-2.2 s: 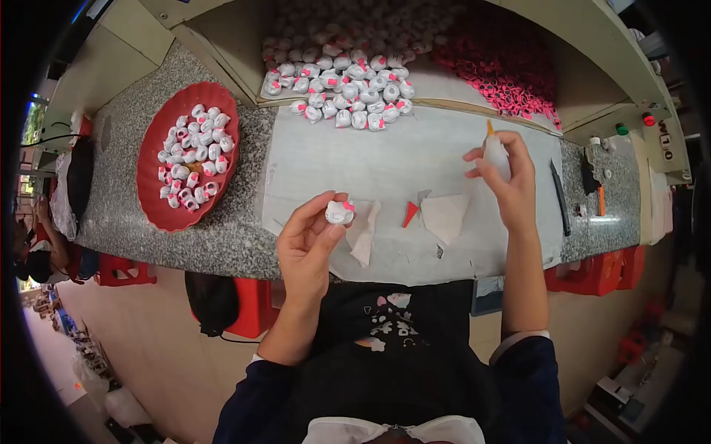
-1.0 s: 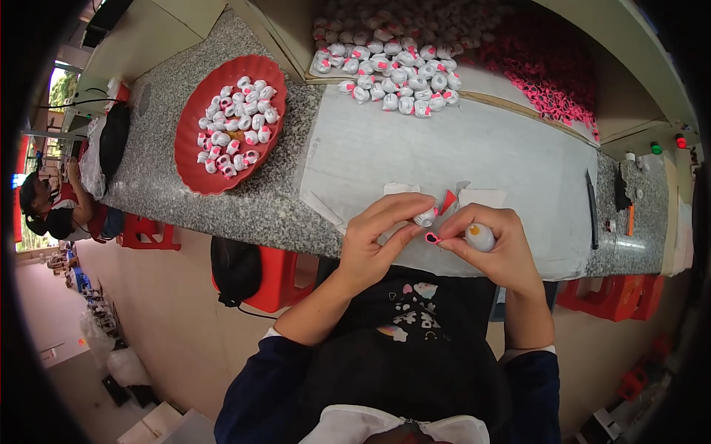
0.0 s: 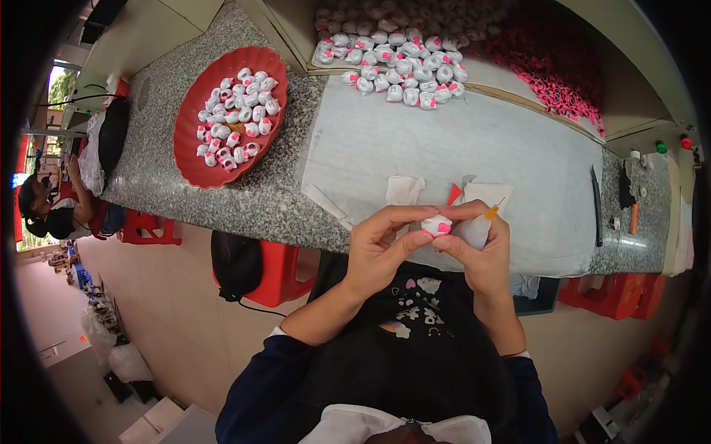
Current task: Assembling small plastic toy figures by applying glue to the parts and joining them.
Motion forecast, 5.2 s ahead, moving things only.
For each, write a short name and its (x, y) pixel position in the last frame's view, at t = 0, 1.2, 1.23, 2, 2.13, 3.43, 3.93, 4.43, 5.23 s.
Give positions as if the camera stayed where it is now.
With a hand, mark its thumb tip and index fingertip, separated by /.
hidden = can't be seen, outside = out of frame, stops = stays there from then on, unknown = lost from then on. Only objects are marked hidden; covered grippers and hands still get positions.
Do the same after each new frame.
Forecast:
glue bottle with orange nozzle: (477, 230) (500, 219) (504, 220) (540, 237) (521, 259) (493, 281) (502, 267) (525, 71) (505, 207)
white toy head with pink bow: hidden hidden hidden (433, 203) (430, 207) (433, 218) (435, 213) (390, 182) (426, 199)
left hand: (423, 238)/(429, 212) (441, 84)/(454, 71) (457, 81)/(469, 69) (431, 216)/(430, 184) (427, 225)/(425, 187) (433, 236)/(431, 199) (432, 231)/(435, 199) (394, 198)/(383, 163) (427, 217)/(422, 179)
right hand: (437, 239)/(443, 215) (473, 221)/(483, 180) (475, 222)/(486, 181) (535, 245)/(556, 231) (508, 270)/(549, 250) (463, 302)/(511, 277) (474, 284)/(521, 264) (512, 73)/(516, 68) (464, 204)/(473, 189)

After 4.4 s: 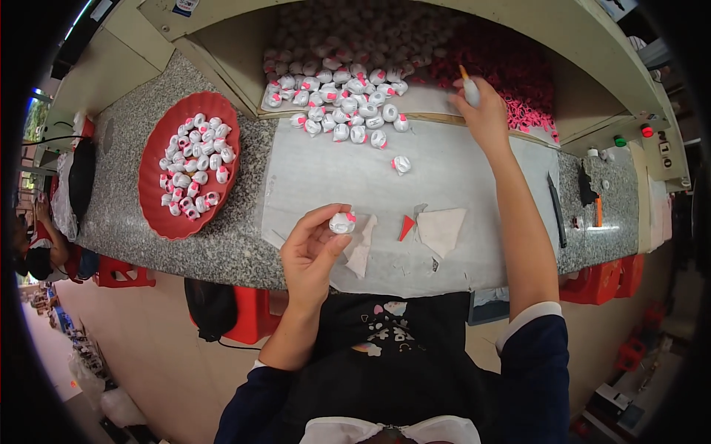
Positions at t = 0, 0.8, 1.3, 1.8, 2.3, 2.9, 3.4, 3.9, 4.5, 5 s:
glue bottle with orange nozzle: (471, 91) (457, 232) (435, 256) (460, 245) (454, 257) (438, 264) (438, 262) (412, 253) (468, 245) (490, 265)
white toy head with pink bow: (342, 223) (378, 236) (381, 241) (375, 237) (391, 246) (396, 260) (398, 258) (370, 248) hidden hidden
white toy head with pink bow: (401, 164) (401, 164) (401, 164) (401, 164) (401, 164) (401, 164) (401, 164) (401, 164) (391, 203) (381, 243)
small pink and black plastic part: hidden (421, 230) (406, 233) (417, 232) (400, 260) (394, 268) (395, 265) hidden hidden hidden
left hand: (348, 239)/(334, 206) (380, 253)/(372, 217) (380, 257)/(377, 221) (377, 253)/(370, 219) (387, 261)/(388, 239) (390, 272)/(393, 250) (388, 271)/(393, 246) (364, 263)/(365, 245) (394, 173)/(415, 162) (382, 260)/(382, 228)
right hand: (458, 94)/(462, 88) (416, 235)/(424, 219) (404, 237)/(410, 231) (422, 235)/(425, 228) (410, 264)/(420, 255) (398, 274)/(404, 245) (401, 269)/(403, 245) (373, 267)/(377, 226) (468, 257)/(467, 226) (484, 275)/(508, 255)

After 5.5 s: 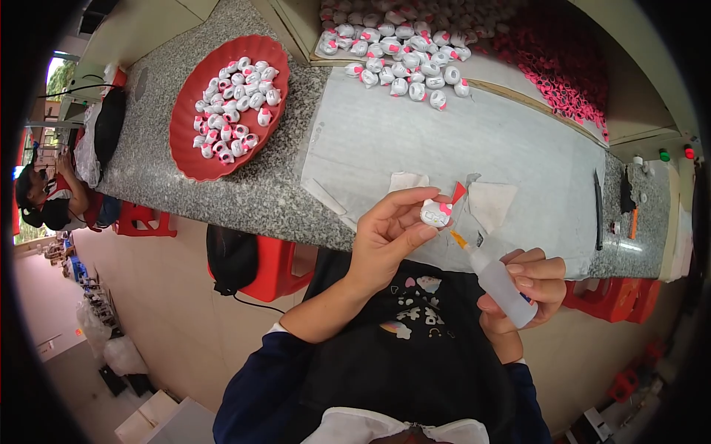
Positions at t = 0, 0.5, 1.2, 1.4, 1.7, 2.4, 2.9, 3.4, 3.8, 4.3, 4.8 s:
glue bottle with orange nozzle: (501, 287) (503, 286) (495, 287) (494, 285) (519, 246) (510, 58) (510, 218) (488, 227) (485, 232) (480, 236) (488, 240)
white toy head with pink bow: (435, 213) (435, 214) (440, 218) (438, 214) (415, 197) (390, 181) (421, 198) (436, 214) (432, 217) (441, 226) (446, 240)
small pink and black plastic part: hidden hidden hidden hidden hidden (490, 59) (469, 219) (434, 226) (427, 225) (437, 233) (443, 248)
left hand: (433, 232)/(434, 191) (432, 232)/(435, 191) (436, 237)/(442, 202) (436, 235)/(442, 199) (415, 219)/(414, 175) (390, 199)/(383, 161) (420, 217)/(420, 178) (427, 230)/(434, 203) (426, 233)/(429, 200) (430, 237)/(438, 214) (438, 257)/(445, 228)
right hand: (471, 308)/(519, 282) (473, 302)/(521, 283) (467, 303)/(514, 286) (465, 303)/(512, 285) (504, 254)/(534, 241) (499, 65)/(510, 60) (472, 223)/(481, 213) (447, 230)/(456, 224) (448, 237)/(464, 213) (443, 239)/(449, 216) (449, 250)/(454, 226)

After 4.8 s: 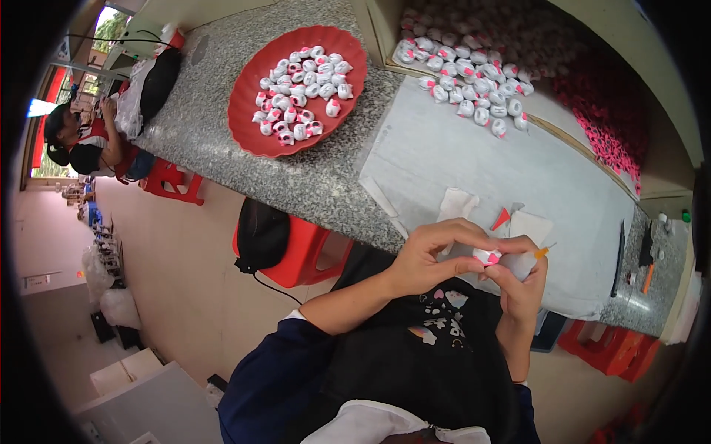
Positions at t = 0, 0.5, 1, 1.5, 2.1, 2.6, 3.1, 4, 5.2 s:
glue bottle with orange nozzle: (522, 263) (539, 243) (557, 264) (570, 268) (523, 313) (525, 310) (522, 308) (585, 128) (529, 251)
white toy head with pink bow: (514, 108) (514, 108) (528, 142) (475, 224) (480, 233) (477, 232) (481, 237) (441, 193) (484, 232)
left hand: (476, 271)/(488, 246) (409, 105)/(406, 64) (525, 153)/(535, 151) (474, 231)/(477, 209) (472, 248)/(477, 212) (470, 246)/(473, 211) (475, 253)/(481, 220) (438, 211)/(433, 174) (473, 248)/(482, 223)
right hand: (486, 266)/(495, 245) (518, 238)/(533, 200) (552, 273)/(563, 248) (570, 276)/(582, 263) (495, 326)/(540, 314) (493, 324)/(540, 312) (492, 322)/(537, 310) (574, 125)/(577, 121) (493, 247)/(501, 245)

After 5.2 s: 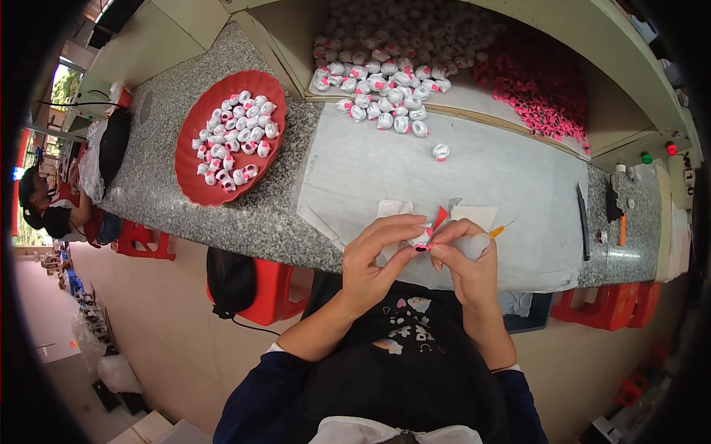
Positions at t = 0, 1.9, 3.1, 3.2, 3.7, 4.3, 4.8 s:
glue bottle with orange nozzle: (472, 244) (479, 238) (470, 280) (461, 287) (455, 287) (460, 286) (453, 287)
white toy head with pink bow: (441, 152) (441, 152) (397, 227) (396, 227) (400, 228) (404, 231) (406, 233)
left hand: (414, 253)/(415, 229) (242, 159)/(227, 138) (397, 241)/(393, 207) (398, 245)/(394, 210) (401, 247)/(395, 211) (405, 250)/(401, 215) (407, 250)/(410, 222)
right hand: (434, 249)/(441, 244) (452, 242)/(462, 199) (444, 301)/(487, 274) (434, 306)/(478, 281) (427, 305)/(467, 284) (435, 303)/(474, 282) (429, 304)/(467, 282)

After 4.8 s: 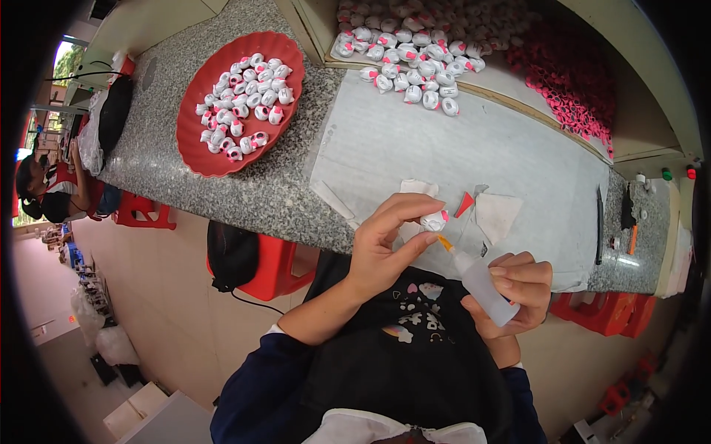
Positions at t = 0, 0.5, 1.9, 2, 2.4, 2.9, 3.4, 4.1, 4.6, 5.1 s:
glue bottle with orange nozzle: (483, 285) (540, 206) (507, 258) (508, 259) (496, 245) (492, 245) (496, 249) (497, 231) (512, 249) (544, 265)
white toy head with pink bow: (434, 220) (370, 181) (446, 223) (448, 226) (447, 228) (453, 236) (458, 241) hidden hidden hidden
white toy head with pink bow: hidden hidden hidden hidden hidden hidden hidden hidden (457, 142) (445, 212)
left hand: (432, 238)/(440, 208) (373, 201)/(363, 162) (438, 238)/(447, 212) (439, 241)/(451, 216) (444, 245)/(448, 214) (439, 248)/(451, 223) (450, 260)/(459, 231) (292, 130)/(287, 92) (455, 159)/(471, 142) (442, 229)/(443, 196)
right hand: (455, 301)/(500, 282) (524, 211)/(537, 190) (465, 251)/(474, 246) (465, 254)/(474, 248) (459, 239)/(471, 231) (452, 249)/(460, 221) (460, 251)/(469, 226) (468, 235)/(482, 188) (505, 260)/(519, 223) (537, 277)/(561, 253)

